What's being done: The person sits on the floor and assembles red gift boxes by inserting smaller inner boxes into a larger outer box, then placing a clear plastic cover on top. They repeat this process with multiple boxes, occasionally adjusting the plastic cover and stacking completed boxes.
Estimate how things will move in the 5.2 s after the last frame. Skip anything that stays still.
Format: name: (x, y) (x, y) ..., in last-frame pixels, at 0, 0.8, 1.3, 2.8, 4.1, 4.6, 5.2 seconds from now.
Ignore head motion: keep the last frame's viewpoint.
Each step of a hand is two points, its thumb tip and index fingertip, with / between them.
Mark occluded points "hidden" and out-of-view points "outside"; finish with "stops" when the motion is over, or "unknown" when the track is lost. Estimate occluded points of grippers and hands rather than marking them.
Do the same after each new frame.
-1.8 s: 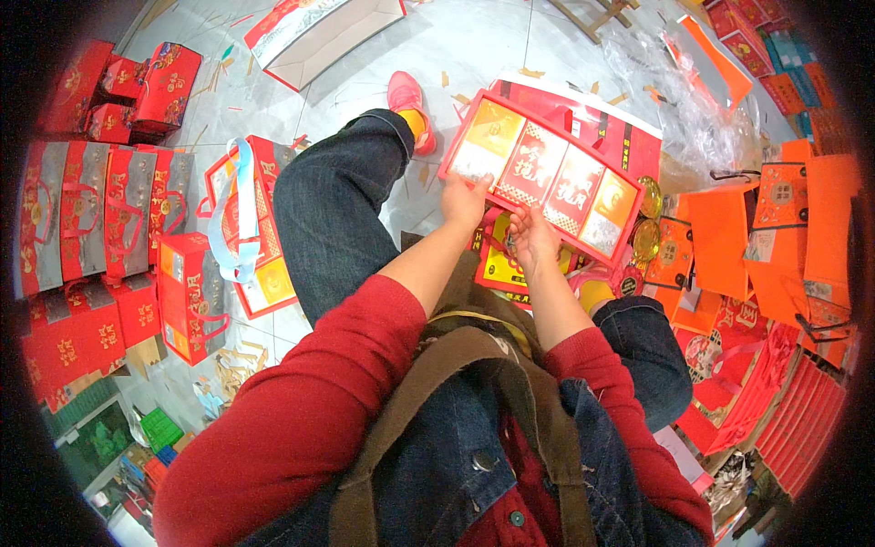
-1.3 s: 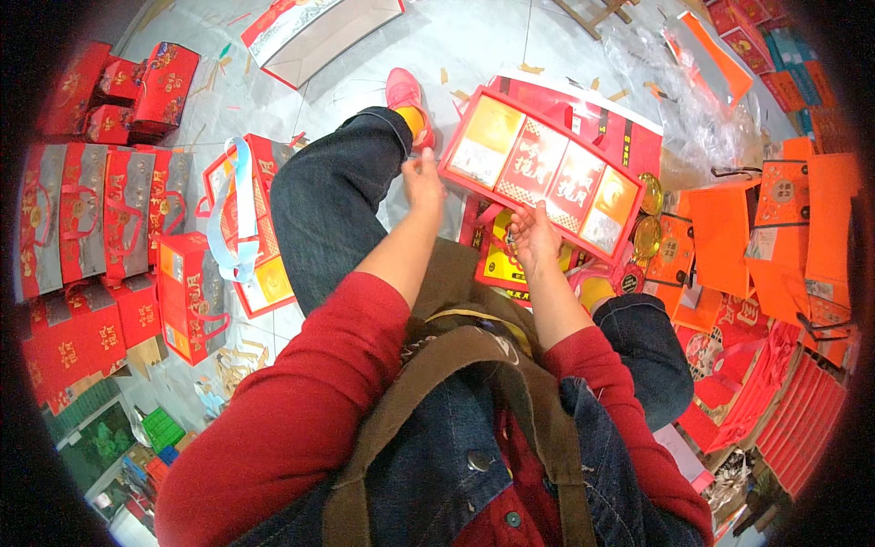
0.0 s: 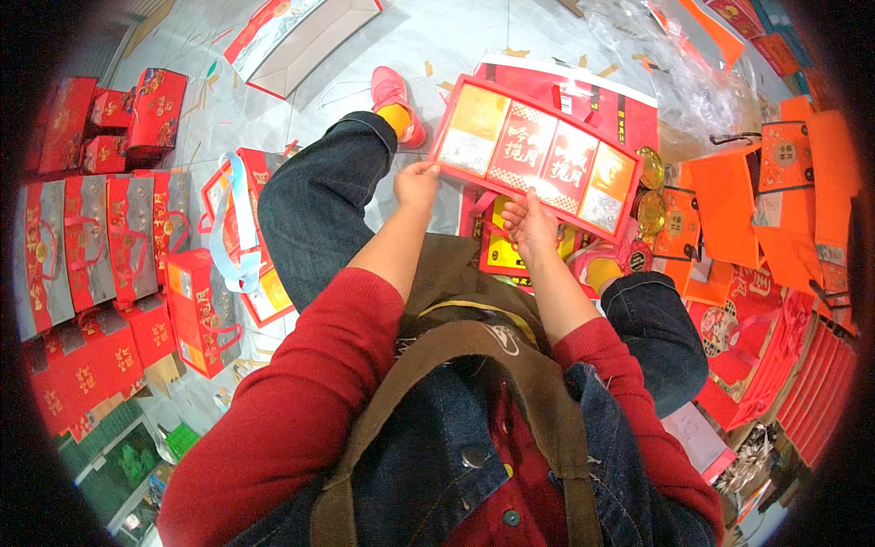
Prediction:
left hand: (438, 166)/(437, 168) (437, 170)/(433, 173) (440, 174)/(430, 171) (449, 169)/(455, 170) (491, 181)/(492, 184) (492, 181)/(494, 188) (457, 169)/(442, 176)
right hand: (532, 188)/(515, 198) (481, 177)/(468, 159) (475, 171)/(468, 160) (542, 212)/(537, 210) (543, 215)/(549, 196) (539, 236)/(546, 197) (538, 239)/(547, 197)

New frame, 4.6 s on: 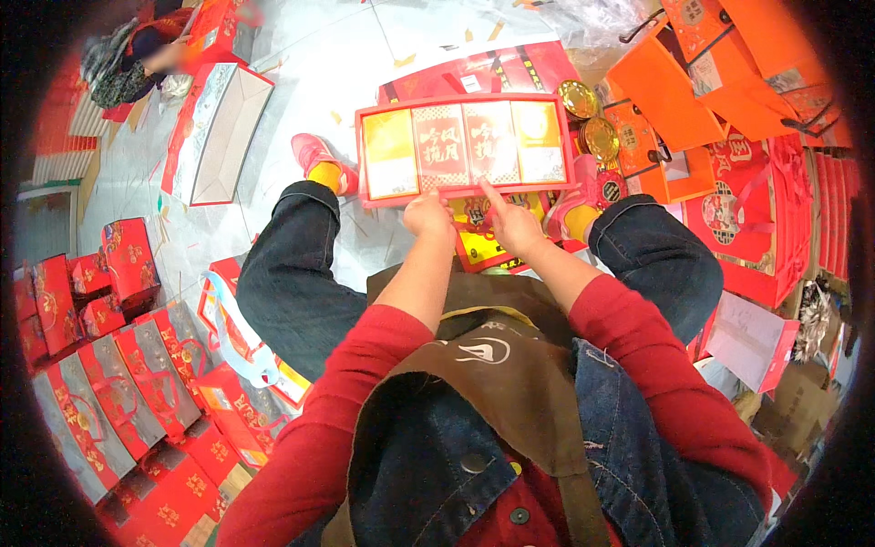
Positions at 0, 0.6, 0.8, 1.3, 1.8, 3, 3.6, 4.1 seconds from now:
red gift box with orange and red inner boxes: (465, 148) (464, 148) (465, 147) (464, 147) (462, 152) (471, 154) (324, 75) (324, 75)
left hand: (433, 190)/(438, 195) (399, 194)/(389, 207) (391, 200)/(375, 212) (373, 189)/(367, 189) (367, 193)/(353, 189) (383, 194)/(379, 197) (219, 238)/(213, 239) (284, 413)/(273, 421)
right hand: (499, 219)/(487, 180) (501, 222)/(489, 180) (502, 221)/(489, 180) (501, 224)/(489, 181) (493, 224)/(484, 185) (562, 157)/(560, 162) (347, 118)/(347, 108) (499, 146)/(502, 140)

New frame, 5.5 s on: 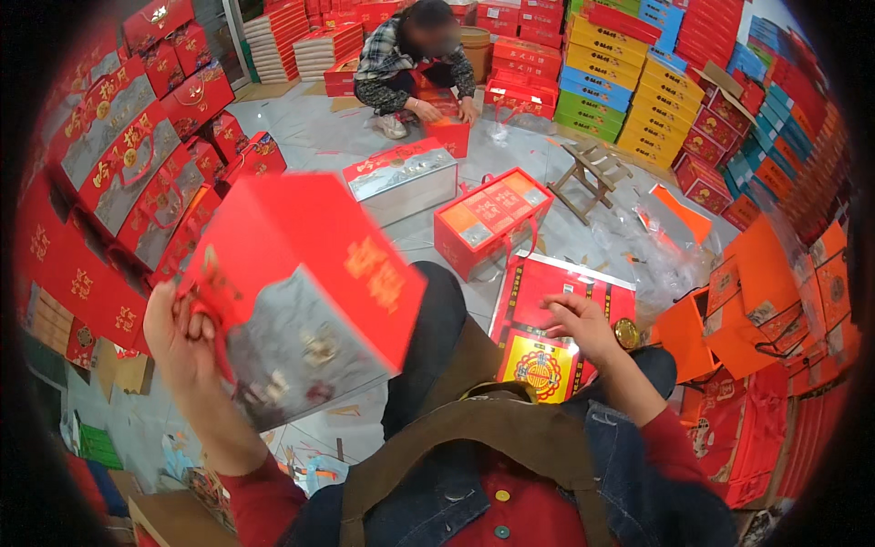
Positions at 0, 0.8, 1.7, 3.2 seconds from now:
red gift box with orange and red inner boxes: (301, 294) (565, 300) (538, 313) (543, 335)
left hand: (161, 285)/(169, 305) (598, 323)/(587, 327) (534, 318)/(530, 304) (485, 330)/(482, 328)
right hand: (555, 307)/(546, 301) (626, 350)/(609, 346) (604, 343)/(589, 350) (605, 376)/(603, 368)

